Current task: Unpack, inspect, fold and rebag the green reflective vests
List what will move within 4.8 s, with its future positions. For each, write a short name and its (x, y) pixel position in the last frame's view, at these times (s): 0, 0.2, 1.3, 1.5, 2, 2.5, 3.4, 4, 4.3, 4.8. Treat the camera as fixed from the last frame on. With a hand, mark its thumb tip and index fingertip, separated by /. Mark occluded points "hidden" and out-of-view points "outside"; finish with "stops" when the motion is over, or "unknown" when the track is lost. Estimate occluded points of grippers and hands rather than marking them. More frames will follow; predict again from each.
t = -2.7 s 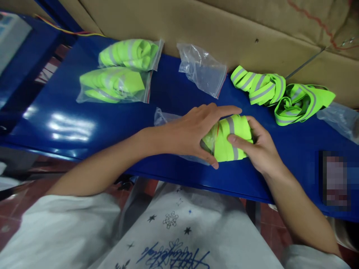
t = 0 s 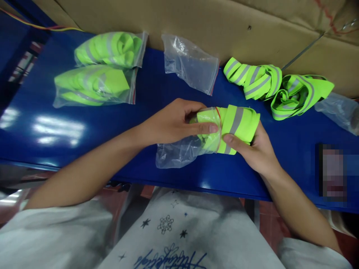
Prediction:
green reflective vest, folded: (228, 129) (224, 130) (225, 130) (225, 132) (225, 136) (222, 137) (221, 141) (199, 137) (197, 137) (191, 138)
clear plastic zip bag: (188, 142) (190, 143) (185, 130) (188, 132) (189, 129) (188, 131) (188, 132) (189, 134) stops
left hand: (220, 131)/(208, 129) (223, 138)/(213, 130) (220, 159)/(226, 109) (222, 161)/(231, 107) (220, 161)/(233, 110) (220, 163)/(224, 101) (221, 160)/(225, 117) (231, 156)/(228, 116) (228, 167)/(230, 117) (223, 176)/(233, 133)
right hand: (224, 137)/(231, 117) (225, 131)/(229, 118) (226, 126)/(225, 122) (222, 132)/(227, 127) (218, 134)/(225, 122) (227, 129)/(224, 127) (224, 133)/(229, 130) (219, 143)/(204, 139) (219, 148)/(207, 144) (215, 155)/(213, 161)

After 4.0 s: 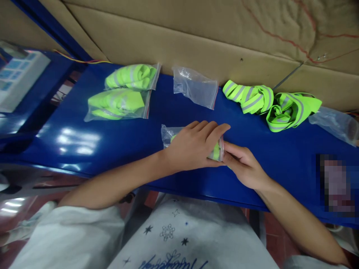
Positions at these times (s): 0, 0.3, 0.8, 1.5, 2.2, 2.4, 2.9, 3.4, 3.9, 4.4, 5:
green reflective vest, folded: (202, 146) (200, 146) (194, 147) (188, 134) (188, 125) (210, 156) (201, 188) (200, 189) (201, 194) (203, 186) (206, 181)
clear plastic zip bag: (193, 143) (194, 143) (193, 146) (190, 136) (191, 127) (212, 153) (203, 185) (201, 186) (202, 191) (204, 182) (207, 178)
left hand: (230, 164)/(227, 128) (228, 174)/(228, 130) (224, 182)/(231, 143) (224, 181)/(242, 161) (204, 146)/(217, 129) (214, 149)/(211, 140) (203, 166)/(194, 163) (194, 165)/(190, 161) (195, 172)/(187, 172) (202, 161)/(196, 151) (202, 148)/(197, 153)
right hand: (218, 152)/(206, 148) (219, 156)/(208, 153) (216, 163)/(214, 168) (215, 172)/(207, 173) (214, 160)/(205, 145) (226, 156)/(234, 140) (231, 174)/(236, 169) (228, 173)/(233, 173) (230, 174)/(227, 172) (226, 162)/(229, 159) (230, 154)/(237, 160)

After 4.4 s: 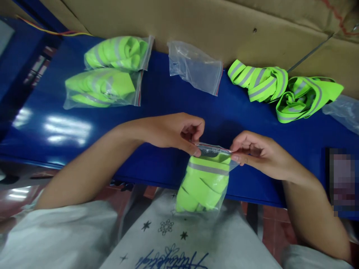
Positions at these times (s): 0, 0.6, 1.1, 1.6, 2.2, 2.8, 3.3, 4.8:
green reflective vest, folded: (204, 183) (207, 177) (207, 170) (206, 167) (208, 168) (203, 175) (207, 179) (209, 188)
clear plastic zip bag: (205, 179) (208, 174) (208, 167) (207, 164) (209, 165) (203, 171) (207, 176) (209, 188)
left hand: (203, 156)/(196, 145) (204, 141)/(197, 146) (202, 139)/(197, 141) (199, 134)/(191, 139) (210, 133)/(208, 137) (208, 141)/(203, 143) (213, 146)/(208, 148) (217, 153)/(214, 156)
right hand: (231, 158)/(234, 153) (235, 148)/(241, 155) (235, 144)/(234, 146) (236, 138)/(242, 144) (231, 137)/(230, 142) (231, 148)/(234, 151) (229, 150)/(231, 152) (216, 153)/(218, 157)

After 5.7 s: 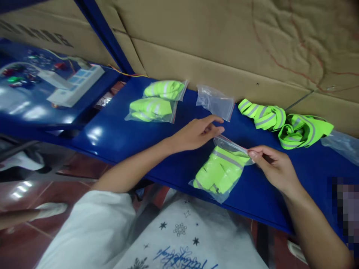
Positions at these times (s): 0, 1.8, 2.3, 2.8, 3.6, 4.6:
green reflective vest, folded: (221, 171) hidden hidden (174, 82) (169, 83) (169, 83)
clear plastic zip bag: (222, 169) hidden hidden (175, 82) (169, 83) (169, 83)
green reflective strap vest with black buckle: (263, 115) (263, 115) (263, 115) (263, 115) (232, 139) (254, 146)
right hand: (248, 154)/(245, 155) outside outside (284, 177)/(297, 157) (245, 163)/(238, 156) unknown

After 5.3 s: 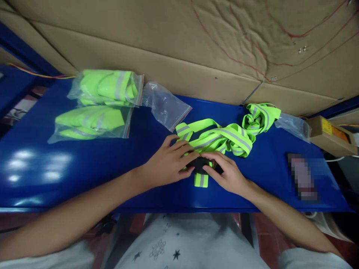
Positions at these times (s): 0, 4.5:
green reflective strap vest with black buckle: (212, 146) (187, 133)
left hand: (193, 163)/(198, 154) (159, 84)/(168, 85)
right hand: (205, 167)/(201, 155) (256, 122)/(252, 118)

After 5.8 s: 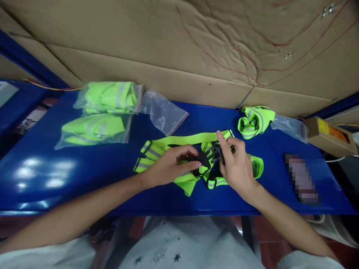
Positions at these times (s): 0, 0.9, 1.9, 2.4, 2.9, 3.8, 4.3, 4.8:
green reflective strap vest with black buckle: (197, 160) (190, 161) (206, 134) (250, 136) (218, 198) (194, 154) (186, 152) (185, 151)
left hand: (202, 163)/(198, 160) (201, 162)/(196, 162) (226, 213)/(234, 123) (254, 194)/(231, 169) (205, 258)/(220, 217) (156, 164)/(162, 144) (226, 215)/(242, 174) (219, 160)/(218, 141)
right hand: (226, 155)/(221, 132) (206, 172)/(203, 149) unknown

